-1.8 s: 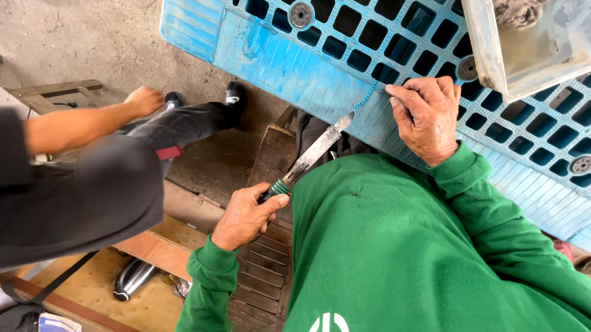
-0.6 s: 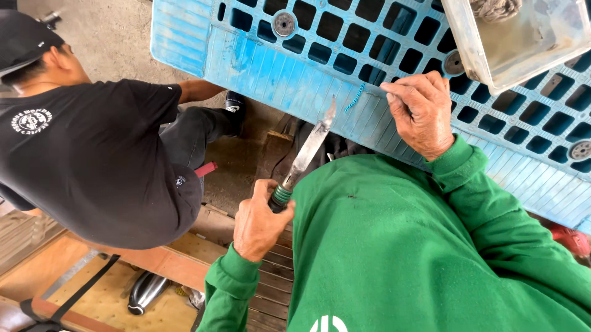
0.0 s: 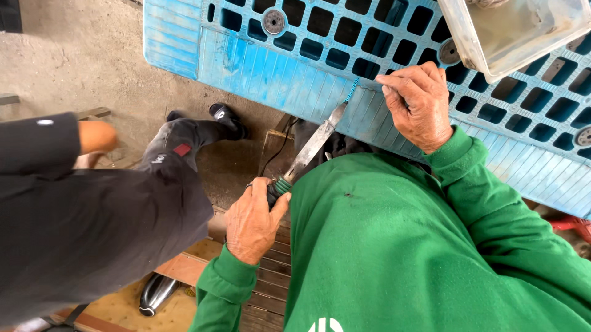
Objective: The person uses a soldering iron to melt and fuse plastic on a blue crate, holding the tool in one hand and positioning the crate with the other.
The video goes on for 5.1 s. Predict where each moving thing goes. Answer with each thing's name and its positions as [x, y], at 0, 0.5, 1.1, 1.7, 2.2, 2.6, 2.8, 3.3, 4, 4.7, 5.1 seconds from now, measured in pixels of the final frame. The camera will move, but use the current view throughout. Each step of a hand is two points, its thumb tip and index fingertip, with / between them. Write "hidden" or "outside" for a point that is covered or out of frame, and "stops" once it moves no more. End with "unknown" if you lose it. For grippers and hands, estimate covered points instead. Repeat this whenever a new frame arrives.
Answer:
soldering iron with green and black handle: [301, 163] [305, 159] [309, 156] [310, 153] [311, 152] [312, 152] [311, 153] [311, 160] [320, 160] stops
left hand: [288, 195]/[269, 185] [291, 193]/[271, 179] [296, 189]/[276, 176] [298, 187]/[278, 174] [300, 186]/[279, 177] [303, 188]/[280, 178] [302, 187]/[280, 178] [300, 196]/[279, 191] [310, 196]/[290, 184] [309, 194]/[284, 182] [306, 194]/[287, 187]

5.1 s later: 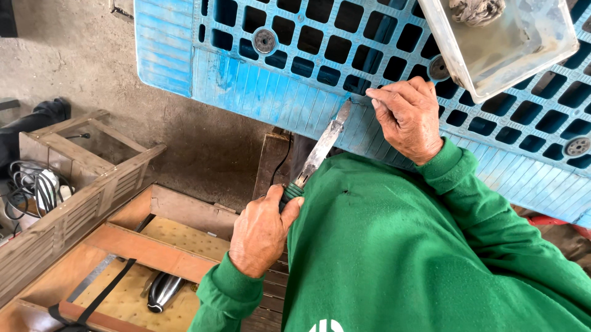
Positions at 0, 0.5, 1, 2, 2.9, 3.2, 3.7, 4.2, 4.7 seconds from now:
soldering iron with green and black handle: [310, 165] [309, 163] [307, 161] [307, 171] [303, 173] [302, 174] [307, 169] [310, 164] [315, 156]
left hand: [300, 200]/[283, 194] [301, 199]/[280, 190] [297, 194]/[280, 186] [296, 207]/[274, 204] [290, 208]/[269, 203] [291, 210]/[270, 207] [297, 203]/[275, 200] [299, 199]/[277, 193] [304, 191]/[281, 182]

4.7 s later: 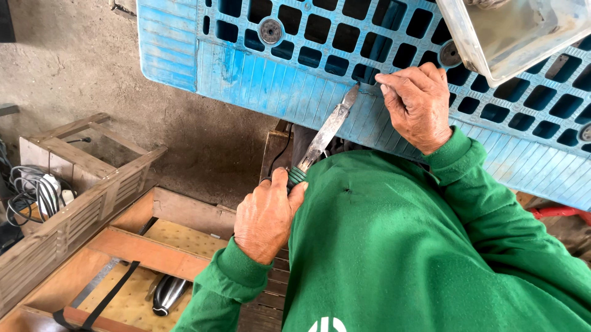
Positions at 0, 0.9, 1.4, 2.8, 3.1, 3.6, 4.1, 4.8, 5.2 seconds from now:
soldering iron with green and black handle: [315, 151] [305, 169] [305, 160] [310, 162] [308, 172] [308, 167] [314, 166] [316, 159] [319, 150]
clear plastic tub with wet rag: [513, 30] [513, 30] [513, 30] [513, 30] [513, 30] [513, 30] [513, 30] [511, 10] [516, 1]
left hand: [305, 187]/[281, 178] [293, 204]/[273, 201] [295, 193]/[276, 190] [303, 200]/[278, 193] [300, 208]/[279, 207] [299, 203]/[277, 197] [307, 201]/[287, 199] [312, 192]/[304, 185] [318, 185]/[310, 174]
right hand: [382, 87]/[378, 80] [378, 88]/[374, 81] [381, 88]/[377, 81] [381, 88]/[376, 81] [380, 89]/[376, 82] [380, 88]/[376, 81] [381, 88]/[377, 81] [428, 42]/[434, 10] [422, 24]/outside

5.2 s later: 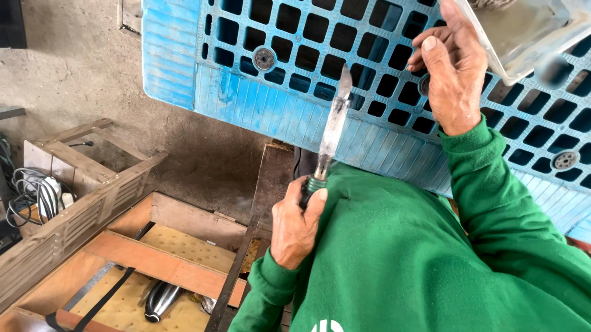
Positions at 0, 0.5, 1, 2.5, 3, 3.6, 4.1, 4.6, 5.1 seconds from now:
soldering iron with green and black handle: [325, 157] [411, 102] [427, 125] [351, 171] [353, 172] [375, 174] [366, 170] [340, 165] [338, 162]
clear plastic tub with wet rag: [525, 25] outside stops
left hand: [323, 191]/[314, 180] [392, 152]/[393, 124] [387, 182]/[411, 131] [391, 65]/[387, 49] [391, 65]/[389, 46] [399, 69]/[394, 48] [404, 64]/[398, 43] [402, 57]/[397, 36] [400, 57]/[396, 37]
right hand: [431, 40]/[443, 3] [388, 163]/[380, 115] [391, 152]/[406, 142] [336, 206]/[356, 203] [339, 206]/[357, 199] [368, 206]/[387, 194] [355, 205]/[372, 193] [320, 191]/[339, 186] [317, 190]/[337, 187]

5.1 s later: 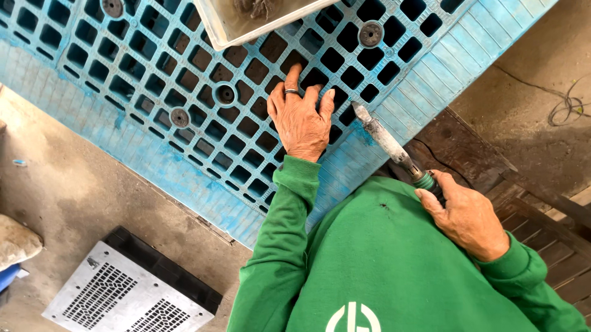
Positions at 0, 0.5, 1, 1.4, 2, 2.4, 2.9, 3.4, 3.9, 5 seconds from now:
soldering iron with green and black handle: [406, 162] [394, 169] [401, 183] [402, 167] [404, 168] [410, 165] [414, 162] [419, 162] [414, 181] [397, 172]
left hand: [334, 93]/[321, 91] [331, 91]/[321, 90] [325, 93]/[318, 87] [321, 94]/[317, 91] [318, 94]/[313, 91] [319, 94]/[315, 92] stops
right hand: [420, 195]/[433, 173] [402, 202]/[416, 189] [405, 221]/[419, 206] [413, 206]/[436, 192] [418, 207]/[441, 196] [430, 210]/[445, 189] [434, 202]/[450, 182] [445, 203]/[462, 185] [416, 221]/[408, 206] [414, 192]/[403, 193]

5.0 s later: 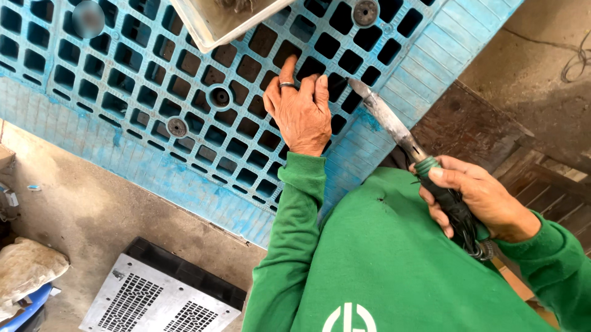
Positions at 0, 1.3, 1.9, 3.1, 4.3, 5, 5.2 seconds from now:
soldering iron with green and black handle: [413, 150] [409, 154] [425, 141] [380, 117] [406, 157] [422, 111] [416, 105]
left hand: [324, 79]/[319, 81] [324, 79]/[317, 76] [315, 80]/[311, 71] [297, 82]/[295, 72] [309, 77]/[305, 68] [342, 83]/[330, 85] [352, 77]/[328, 88]
right hand: [434, 170]/[421, 172] [430, 173]/[407, 178] [454, 200]/[444, 147] [415, 153]/[396, 112] [432, 184]/[408, 177] [440, 143]/[411, 136] [433, 137]/[405, 129]

